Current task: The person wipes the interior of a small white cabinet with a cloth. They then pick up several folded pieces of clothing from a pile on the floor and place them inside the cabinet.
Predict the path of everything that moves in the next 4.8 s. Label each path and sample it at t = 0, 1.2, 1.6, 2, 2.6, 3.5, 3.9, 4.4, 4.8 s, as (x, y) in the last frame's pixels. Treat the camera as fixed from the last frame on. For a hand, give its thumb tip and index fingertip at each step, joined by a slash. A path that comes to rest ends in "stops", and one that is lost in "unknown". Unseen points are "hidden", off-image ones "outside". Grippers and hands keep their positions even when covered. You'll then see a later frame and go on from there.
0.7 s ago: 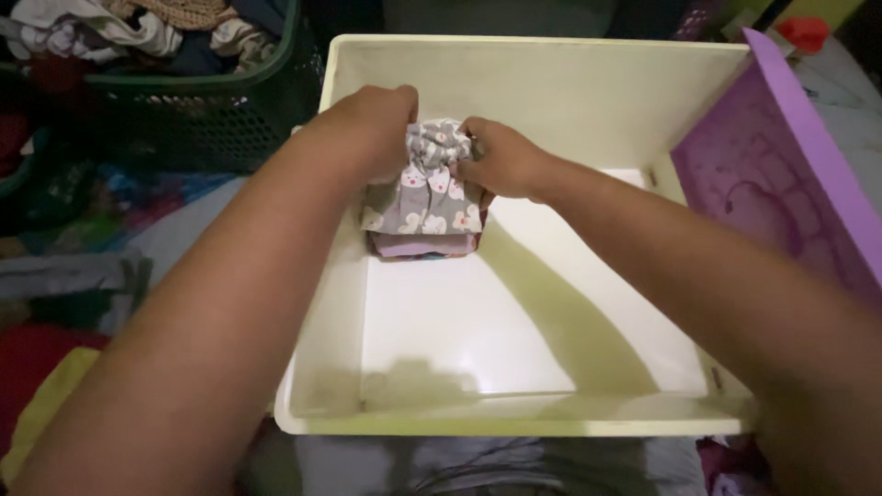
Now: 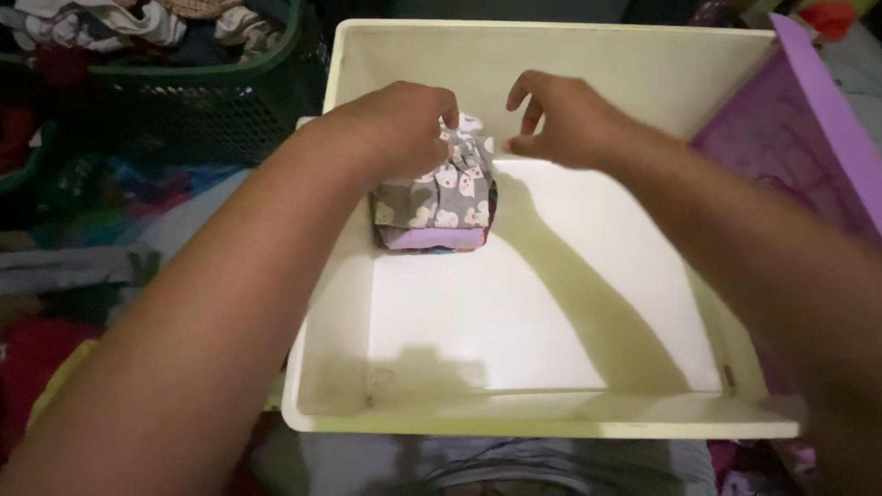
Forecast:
gray bunny-print shorts: (438, 182) (402, 170) stops
left hand: (439, 153)/(445, 127) outside outside outside outside outside outside outside outside
right hand: (507, 149)/(518, 107) outside outside outside outside outside outside outside outside

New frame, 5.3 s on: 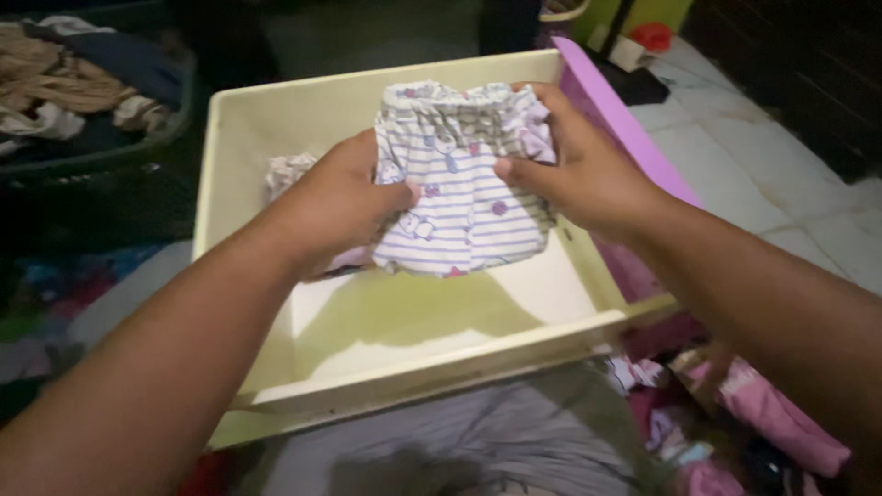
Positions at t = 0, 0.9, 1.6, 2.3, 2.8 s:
white and purple striped shorts: (460, 179) (307, 175) (306, 184) (315, 180) (316, 216)
left hand: (421, 191)/(437, 154) (261, 172)/(280, 119) (274, 189)/(290, 176) (307, 195)/(314, 167) (370, 180)/(376, 151)
right hand: (500, 168)/(503, 103) (333, 166)/(329, 126) (334, 190)/(320, 152) (354, 192)/(323, 120) (446, 184)/(434, 142)

